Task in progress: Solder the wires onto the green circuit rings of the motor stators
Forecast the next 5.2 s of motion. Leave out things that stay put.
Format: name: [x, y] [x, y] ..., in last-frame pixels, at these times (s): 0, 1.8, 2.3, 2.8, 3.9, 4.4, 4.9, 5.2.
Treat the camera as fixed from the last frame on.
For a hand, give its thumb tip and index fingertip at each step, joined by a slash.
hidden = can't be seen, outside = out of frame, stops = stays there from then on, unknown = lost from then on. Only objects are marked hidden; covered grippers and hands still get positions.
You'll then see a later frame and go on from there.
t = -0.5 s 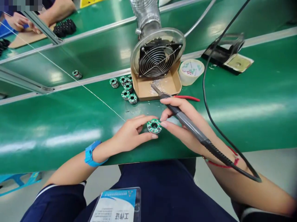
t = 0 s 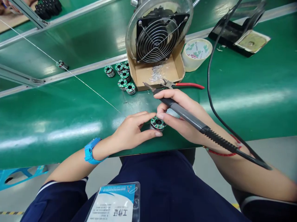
soldering iron: [186, 115] hidden [192, 116] [192, 108] [192, 97] [197, 91] [203, 85] [203, 90]
red-handled cutters: [179, 86] [179, 86] [179, 86] [179, 86] [170, 102] [170, 91] stops
stator with green circuit ring: [158, 124] [136, 110] [140, 111] [141, 112] [129, 111] [88, 49] [74, 58] [74, 58]
stator with green circuit ring: [109, 71] [109, 71] [109, 71] [109, 71] [109, 71] [109, 71] [108, 72] [111, 79]
thin silver solder wire: [74, 76] [103, 83] [98, 85] [55, 57] stops
left hand: [166, 134]/[163, 120] [142, 114]/[149, 110] [149, 117]/[154, 106] [151, 118]/[155, 106] [151, 112]/[147, 101] [100, 56]/[97, 52] [112, 75]/[109, 69] [115, 85]/[114, 78]

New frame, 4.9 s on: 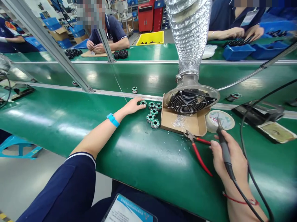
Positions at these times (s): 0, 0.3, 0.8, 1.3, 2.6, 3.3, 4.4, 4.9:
soldering iron: [225, 150] [225, 155] [212, 173] [201, 170] [207, 174] [213, 189] [233, 155] [222, 151]
red-handled cutters: [195, 142] [195, 142] [195, 142] [195, 142] [195, 142] [195, 142] [195, 142] [197, 150]
stator with green circuit ring: [143, 103] [143, 108] [165, 148] [173, 166] [172, 150] [172, 150] [172, 149] [171, 152]
thin silver solder wire: [119, 86] [119, 86] [119, 86] [119, 86] [131, 103] [133, 107] stops
left hand: [144, 106]/[144, 100] [144, 113]/[145, 108] [167, 158]/[169, 145] [175, 179]/[177, 165] [161, 145]/[161, 148] [161, 147]/[163, 150] [167, 154]/[175, 142] [171, 160]/[171, 148]
right hand: [210, 143]/[219, 131] [212, 145]/[219, 135] [188, 159]/[192, 143] [176, 158]/[177, 143] [188, 158]/[192, 145] [196, 176]/[197, 168] [219, 149]/[220, 135] [202, 161]/[207, 150]

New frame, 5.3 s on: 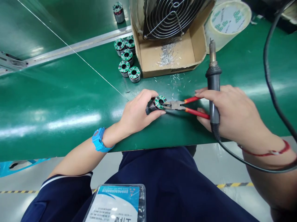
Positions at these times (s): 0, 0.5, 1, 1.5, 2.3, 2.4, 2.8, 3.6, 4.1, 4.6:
soldering iron: [214, 89] [226, 64] [224, 68] [230, 69] [212, 101] [216, 100] [207, 105] [177, 103] [228, 112] [222, 122]
red-handled cutters: [187, 107] [191, 72] stops
stator with green circuit ring: [159, 103] [141, 72] [79, 24] [72, 21] [32, 8] stops
stator with green circuit ring: [119, 12] [119, 12] [119, 12] outside [164, 110] [168, 111] [167, 115] [163, 102] stops
thin silver solder wire: [79, 56] [79, 56] [79, 56] [79, 56] [79, 56] [79, 56] [79, 56] [79, 56] [90, 48] [93, 59]
left hand: [161, 111]/[158, 98] [144, 83]/[137, 70] [88, 34]/[80, 27] [96, 33]/[89, 21] [172, 124]/[169, 106] [176, 126]/[172, 107] [181, 130]/[168, 112] [154, 110]/[156, 100] [146, 103]/[153, 106] [149, 104]/[155, 108]
right hand: [196, 108]/[194, 95] [191, 87]/[205, 70] [207, 67]/[208, 55] [214, 64]/[222, 43] [171, 102]/[173, 71] [172, 102]/[173, 73] [169, 104]/[168, 83] [159, 109]/[161, 89] [202, 110]/[205, 95] [198, 119]/[198, 107]

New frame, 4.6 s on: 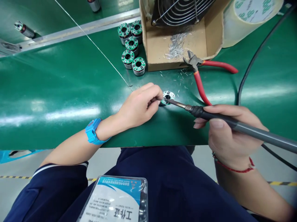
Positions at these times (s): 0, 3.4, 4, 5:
soldering iron: [232, 123] [260, 84] [224, 81] [228, 94]
red-handled cutters: [202, 68] [202, 68] [206, 81] [215, 86]
stator with green circuit ring: [168, 97] [168, 97] [168, 97] [168, 105]
stator with green circuit ring: [94, 4] [27, 14] [109, 57] [109, 57]
thin silver solder wire: [94, 44] [48, 36] stops
left hand: [152, 100]/[159, 104] [42, 21]/[31, 11] [152, 105]/[157, 85] [170, 111]/[170, 95]
right hand: [205, 118]/[207, 107] [234, 77]/[253, 49] [202, 91]/[207, 78] [205, 96]/[211, 82]

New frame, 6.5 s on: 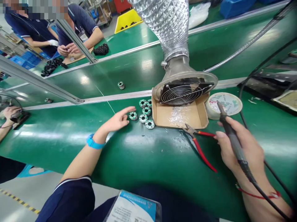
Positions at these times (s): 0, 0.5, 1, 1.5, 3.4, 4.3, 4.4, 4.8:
soldering iron: [233, 139] [246, 175] [207, 174] [204, 175] [215, 177] [232, 151] [234, 148] [225, 152]
red-handled cutters: [197, 137] [197, 137] [197, 137] [197, 137] [197, 137] [197, 137] [197, 137] [203, 154]
stator with green circuit ring: [133, 116] [146, 139] [171, 173] [172, 166] [165, 153] [163, 153] [163, 153] [163, 156]
thin silver solder wire: [103, 96] [103, 96] [103, 96] [103, 96] [123, 115] [125, 118] stops
left hand: [128, 118]/[132, 107] [149, 145]/[149, 133] [176, 182]/[179, 166] [177, 171]/[177, 156] [162, 148]/[169, 141] [167, 152]/[174, 139] [167, 152]/[175, 142] [173, 158]/[173, 145]
right hand: [215, 133]/[223, 117] [212, 152]/[220, 136] [175, 160]/[172, 140] [173, 160]/[176, 141] [200, 168]/[197, 158] unknown

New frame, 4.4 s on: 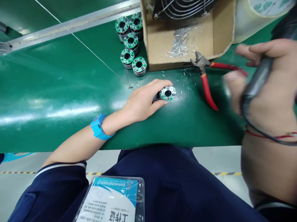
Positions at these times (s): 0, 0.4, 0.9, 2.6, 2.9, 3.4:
soldering iron: [262, 71] [236, 84] [224, 90] hidden [246, 73] [255, 68]
red-handled cutters: [209, 70] [207, 94] [194, 102] [200, 72] stops
stator with green circuit ring: [167, 94] [173, 94] [168, 95] hidden hidden hidden
stator with green circuit ring: [123, 27] [123, 27] [123, 27] [109, 51] [118, 41] [118, 41]
left hand: [162, 102]/[172, 87] [170, 106]/[172, 91] [168, 105]/[169, 89] [114, 58]/[115, 41] [118, 43]/[118, 23] outside
right hand: [206, 89]/[243, 46] [206, 101]/[211, 85] [201, 107]/[205, 94] unknown

